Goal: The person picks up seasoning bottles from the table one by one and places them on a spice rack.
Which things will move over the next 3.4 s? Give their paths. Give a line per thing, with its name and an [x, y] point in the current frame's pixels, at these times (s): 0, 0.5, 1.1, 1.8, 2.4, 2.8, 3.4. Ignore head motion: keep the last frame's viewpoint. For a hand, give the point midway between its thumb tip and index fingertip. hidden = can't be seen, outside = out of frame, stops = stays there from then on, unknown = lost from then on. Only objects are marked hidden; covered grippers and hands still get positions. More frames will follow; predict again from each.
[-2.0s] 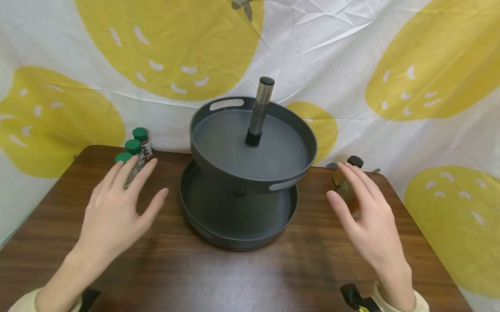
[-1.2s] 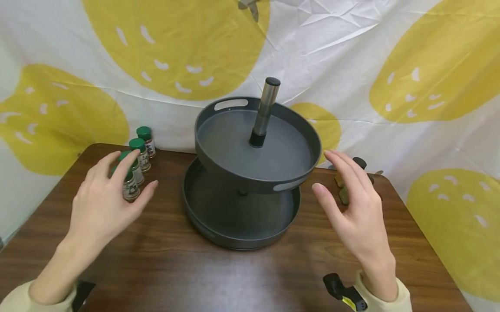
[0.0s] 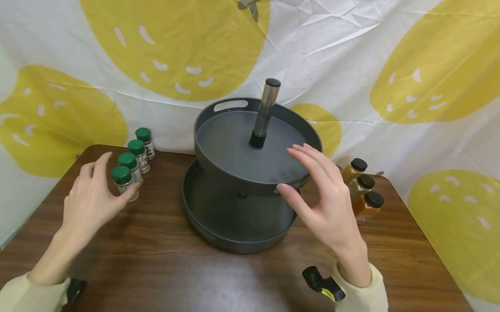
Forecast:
green-capped spice bottle with picture label: [126, 183] [126, 183] [126, 183] [128, 182] [138, 164] [140, 130] [159, 90]
left hand: [134, 169] [132, 174] [134, 175] [133, 174] [138, 153] [138, 120] [158, 81]
right hand: [285, 168] [279, 172] [277, 179] [280, 184] [284, 185] [284, 186] unknown

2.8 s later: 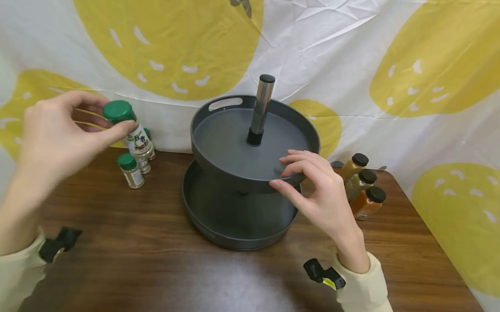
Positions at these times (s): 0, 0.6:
green-capped spice bottle with picture label: [130, 129] [147, 89]
left hand: [134, 121] [151, 81]

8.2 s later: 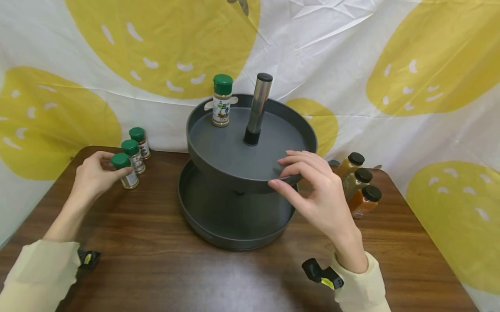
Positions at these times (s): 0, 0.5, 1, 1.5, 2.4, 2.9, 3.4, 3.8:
green-capped bottle of tan powder: [125, 171] [121, 169] [117, 166] [122, 154] [126, 122] [141, 99] [170, 88] [200, 95]
left hand: [132, 162] [128, 160] [124, 156] [127, 144] [134, 115] [149, 95] [179, 82] [206, 87]

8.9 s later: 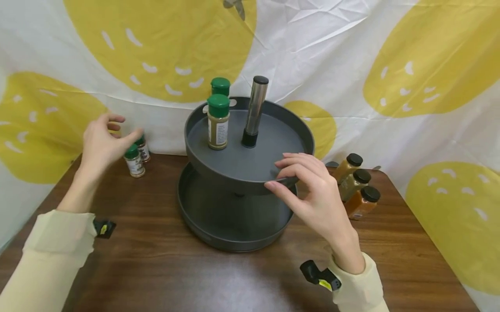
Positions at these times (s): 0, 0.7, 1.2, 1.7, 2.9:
green-capped spice bottle with white label: [134, 161] [134, 161] [135, 160] [134, 159] [133, 145]
left hand: [142, 126] [141, 137] [142, 144] [140, 148] [140, 133]

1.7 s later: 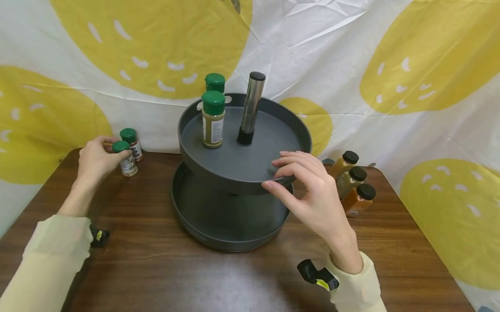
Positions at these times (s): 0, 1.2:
green-capped spice bottle with white label: [125, 159] [123, 144]
left hand: [132, 147] [130, 131]
right hand: [272, 183] [284, 177]

